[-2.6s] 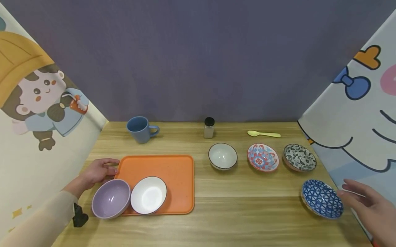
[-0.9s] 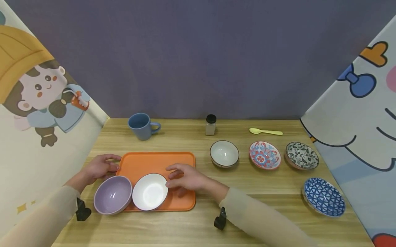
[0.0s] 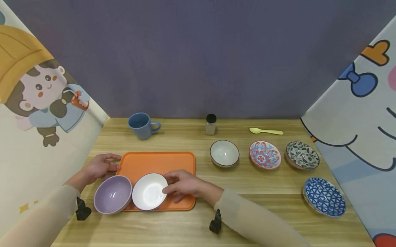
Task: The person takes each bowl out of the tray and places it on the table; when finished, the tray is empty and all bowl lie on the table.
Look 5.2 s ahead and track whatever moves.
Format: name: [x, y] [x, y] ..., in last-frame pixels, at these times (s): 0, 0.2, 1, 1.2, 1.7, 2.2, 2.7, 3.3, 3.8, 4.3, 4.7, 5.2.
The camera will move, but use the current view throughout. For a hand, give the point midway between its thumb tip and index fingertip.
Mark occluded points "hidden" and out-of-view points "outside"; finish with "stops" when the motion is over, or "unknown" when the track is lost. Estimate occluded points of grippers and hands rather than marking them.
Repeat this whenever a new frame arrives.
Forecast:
white bowl with dark rim: [150, 191] [150, 191] [149, 192] [149, 192] [154, 185] [174, 175] [204, 168] [248, 177] [268, 188] [271, 193] stops
right hand: [162, 186] [162, 186] [163, 185] [163, 185] [169, 180] [190, 170] [220, 164] [267, 175] [288, 190] [291, 196] [291, 196] [294, 191]

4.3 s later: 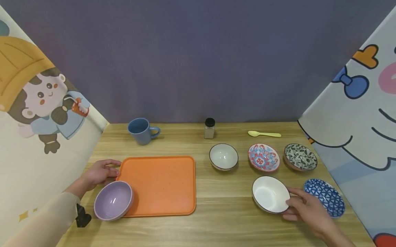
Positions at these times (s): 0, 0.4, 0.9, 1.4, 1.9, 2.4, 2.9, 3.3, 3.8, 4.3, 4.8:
right hand: [291, 198] [291, 197] [293, 192] [265, 169] [195, 171] [147, 186] [129, 193] [126, 195] [125, 196] [127, 195] [131, 190]

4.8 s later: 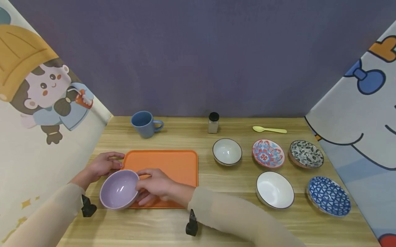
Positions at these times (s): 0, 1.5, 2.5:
purple bowl: [119, 189] [205, 180] [214, 185]
right hand: [134, 184] [219, 177] [228, 183]

